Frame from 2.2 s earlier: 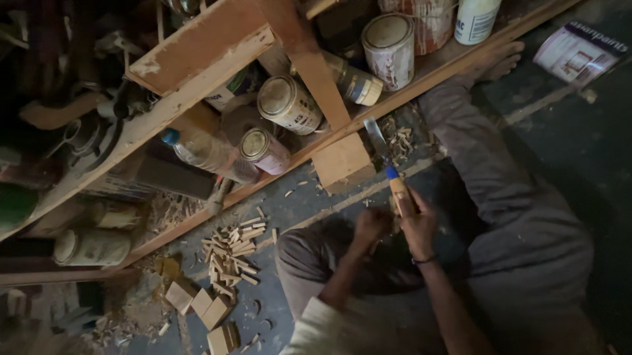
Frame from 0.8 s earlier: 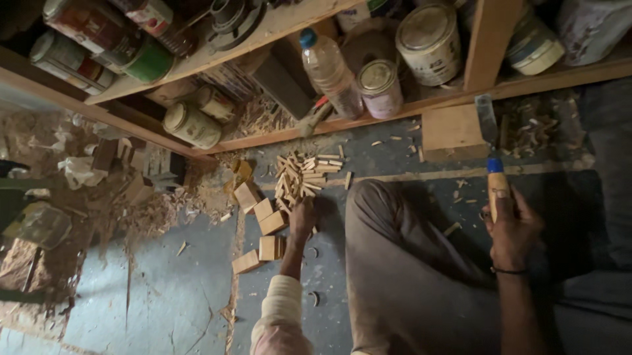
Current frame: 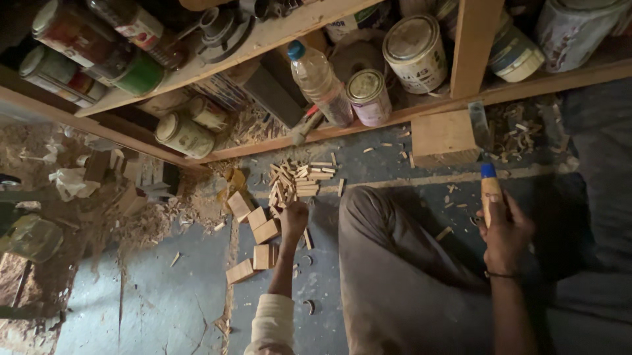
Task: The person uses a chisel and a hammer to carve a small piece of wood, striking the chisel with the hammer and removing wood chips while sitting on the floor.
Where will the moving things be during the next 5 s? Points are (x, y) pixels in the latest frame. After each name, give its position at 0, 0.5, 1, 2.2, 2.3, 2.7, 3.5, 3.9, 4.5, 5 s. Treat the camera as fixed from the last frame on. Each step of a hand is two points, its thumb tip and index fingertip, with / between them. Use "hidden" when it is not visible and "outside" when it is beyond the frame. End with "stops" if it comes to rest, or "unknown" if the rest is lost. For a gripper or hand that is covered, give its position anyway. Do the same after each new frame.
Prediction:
chisel with wooden handle and blue collar: (488, 171) (487, 171) (488, 172) (495, 172) (494, 171) (493, 169) (476, 176) (463, 183) stops
small wooden peg: hidden hidden (286, 209) (404, 235) (415, 232) (433, 141) (438, 115) (442, 116) (446, 114) (443, 121)
left hand: (305, 208)/(306, 206) (303, 211)/(302, 206) (318, 214)/(315, 210) (407, 235)/(409, 228) (412, 229)/(415, 223) (432, 152)/(433, 155) (433, 113)/(430, 116) (436, 112)/(431, 111) (453, 137)/(427, 121) (450, 138)/(433, 124)
right hand: (493, 197)/(493, 188) (492, 196)/(492, 188) (494, 197)/(493, 187) (498, 199)/(502, 190) (498, 199)/(500, 190) (497, 198)/(500, 189) (485, 200)/(488, 190) (471, 207)/(475, 195) (469, 210)/(472, 200) (465, 206)/(468, 197)

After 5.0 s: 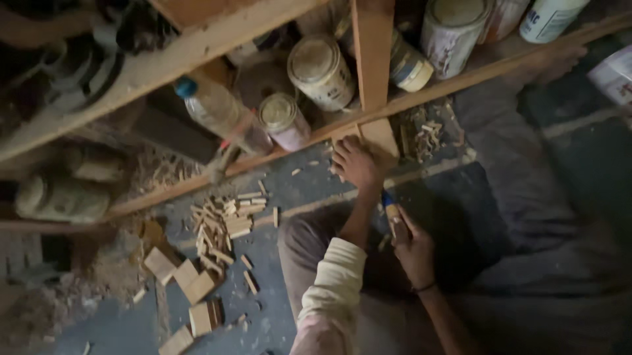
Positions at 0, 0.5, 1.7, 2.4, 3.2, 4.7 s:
chisel with wooden handle and blue collar: (387, 199) (388, 197) (381, 193) (381, 185) (421, 185) (407, 191)
small wooden peg: (359, 134) (363, 131) (362, 132) (362, 128) hidden (388, 200)
left hand: (369, 150)/(351, 139) (365, 142)/(343, 138) (369, 149)/(332, 148) (365, 147)/(331, 142) (357, 139)/(349, 138) (388, 205)/(393, 201)
right hand: (396, 219)/(397, 207) (396, 224)/(398, 209) (391, 216)/(390, 205) (388, 211)/(390, 196) (432, 211)/(429, 198) (415, 215)/(422, 201)

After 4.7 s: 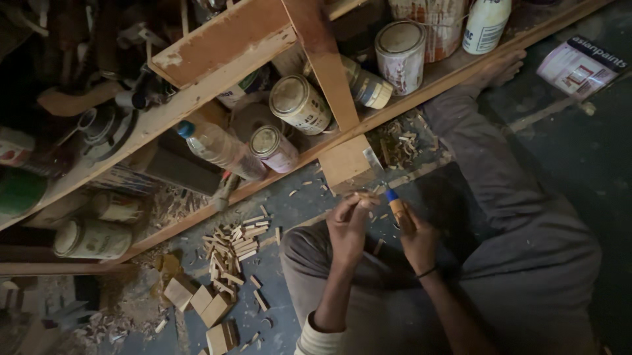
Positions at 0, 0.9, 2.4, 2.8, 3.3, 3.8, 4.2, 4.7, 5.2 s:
chisel with wooden handle and blue collar: (390, 195) (392, 192) (373, 211) (364, 188) (394, 187) (379, 198) (361, 198) (357, 202) (371, 207)
small wooden peg: (365, 198) (346, 164) (349, 156) (348, 155) (347, 153) (344, 171) (413, 208) (546, 315) hidden
left hand: (366, 202)/(370, 199) (345, 177)/(343, 176) (343, 168)/(327, 166) (336, 164)/(321, 164) (338, 164)/(329, 161) (349, 168)/(348, 165) (411, 209)/(411, 204) (546, 327)/(557, 315) (335, 246)/(336, 242)
right hand: (400, 215)/(406, 203) (403, 211)/(404, 202) (382, 232)/(385, 218) (370, 199)/(369, 196) (405, 209)/(404, 199) (388, 218)/(392, 205) (375, 228)/(378, 214) (367, 224)/(368, 211) (383, 227)/(387, 213)

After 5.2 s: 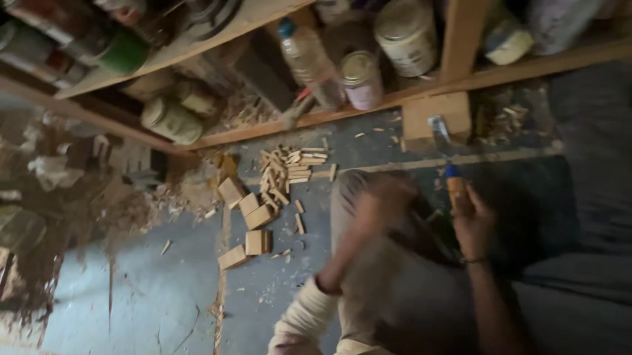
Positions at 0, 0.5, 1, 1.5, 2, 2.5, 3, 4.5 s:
chisel with wooden handle and blue collar: (451, 172) (454, 173) (455, 172) (430, 172) (462, 189) (444, 170) (447, 173) (440, 167)
left hand: (398, 198)/(400, 194) (307, 186)/(300, 178) (303, 190)/(299, 179) (351, 179)/(349, 172) (422, 155)/(420, 151) (450, 171)/(447, 161) (452, 173)/(447, 165) (440, 172)/(438, 167)
right hand: (457, 196)/(465, 184) (460, 193)/(467, 184) (463, 195)/(468, 184) (428, 196)/(433, 182) (450, 212)/(464, 201) outside outside (533, 154)/(549, 142)

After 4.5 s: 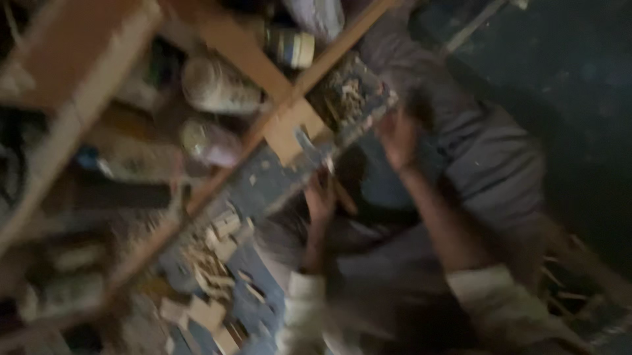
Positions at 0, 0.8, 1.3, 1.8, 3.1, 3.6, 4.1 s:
chisel with wooden handle and blue collar: (327, 170) (348, 174) (361, 171) (349, 170) (334, 179) (330, 172) (345, 167)
small wooden peg: hidden (306, 151) (300, 120) (302, 118) (314, 125) (307, 123) (299, 120)
left hand: (329, 174)/(326, 170) (307, 152)/(311, 155) (299, 125)/(297, 124) (296, 120)/(299, 128) (324, 133)/(288, 139) (297, 140)/(292, 145) (293, 130)/(277, 129)
right hand: (380, 121)/(385, 106) (351, 204)/(358, 193) (368, 201)/(368, 196) (360, 193)/(360, 174) (344, 198)/(337, 176) (339, 189)/(336, 171) (353, 190)/(356, 168)

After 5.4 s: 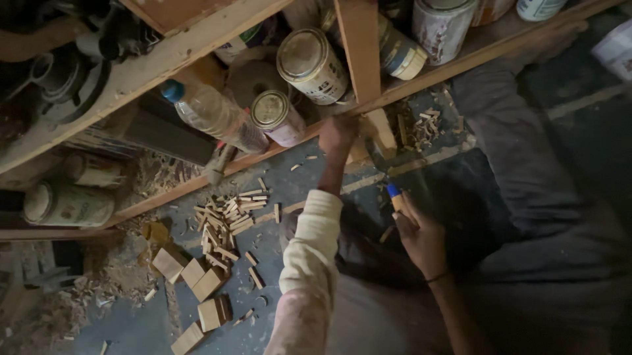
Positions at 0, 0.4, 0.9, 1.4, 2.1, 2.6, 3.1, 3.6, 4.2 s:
chisel with wooden handle and blue collar: (392, 189) (387, 190) (375, 185) (377, 161) (415, 191) (408, 193) (402, 196) (389, 197) (385, 193)
small wooden peg: (361, 118) (354, 119) (352, 122) (358, 112) (351, 122) (347, 124) (347, 123) (352, 123) (355, 123)
left hand: (357, 118)/(352, 122) (359, 122)/(347, 124) (353, 127)/(348, 127) (351, 132)/(329, 129) (365, 130)/(351, 126) (350, 130)/(346, 133) (352, 131)/(347, 134) (349, 125)/(349, 135) (355, 128)/(353, 131)
right hand: (396, 216)/(406, 194) (390, 215)/(400, 193) (376, 209)/(385, 189) (380, 196)/(382, 179) (414, 216)/(428, 196) (408, 218)/(421, 200) (404, 221)/(415, 201) (392, 223)/(403, 200) (388, 217)/(398, 197)

